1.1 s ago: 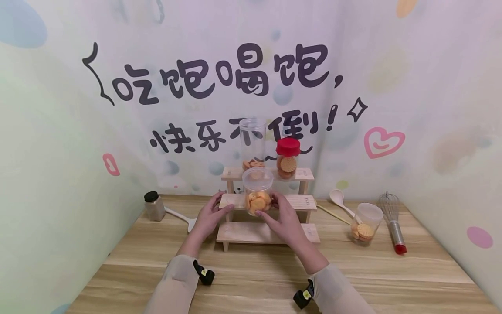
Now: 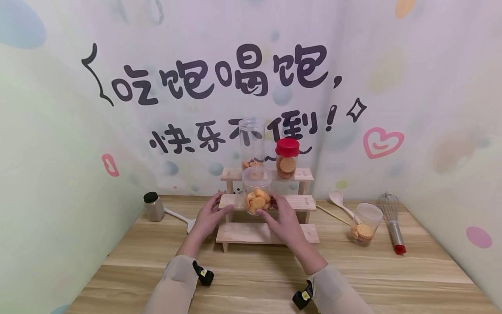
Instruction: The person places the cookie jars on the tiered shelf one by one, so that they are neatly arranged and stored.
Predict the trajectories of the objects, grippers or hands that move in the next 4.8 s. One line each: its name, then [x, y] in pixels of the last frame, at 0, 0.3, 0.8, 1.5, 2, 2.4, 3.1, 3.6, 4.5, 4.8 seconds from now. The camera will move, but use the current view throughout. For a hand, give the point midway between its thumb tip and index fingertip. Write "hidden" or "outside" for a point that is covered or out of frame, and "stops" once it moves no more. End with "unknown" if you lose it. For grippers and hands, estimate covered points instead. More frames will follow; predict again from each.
right hand: [262, 203] [262, 203] [267, 198] [324, 197] [353, 197] [371, 205] [363, 219] [362, 219] [363, 218] [356, 218]

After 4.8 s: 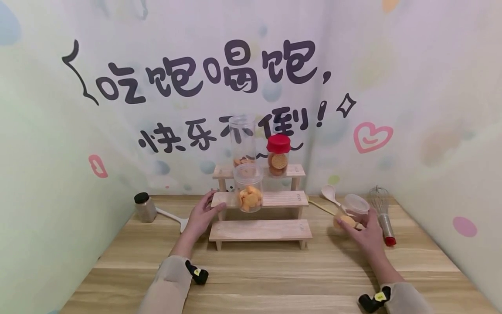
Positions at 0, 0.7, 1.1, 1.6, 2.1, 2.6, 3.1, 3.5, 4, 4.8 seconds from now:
small clear plastic tub of round crackers: [351, 214] [338, 204] [336, 203] [336, 203] [340, 198] [317, 190] [302, 193] [298, 190] [293, 191] [289, 191]
right hand: [347, 213] [335, 198] [333, 197] [333, 197] [335, 191] [312, 182] [296, 186] [293, 188] [287, 192] [285, 193]

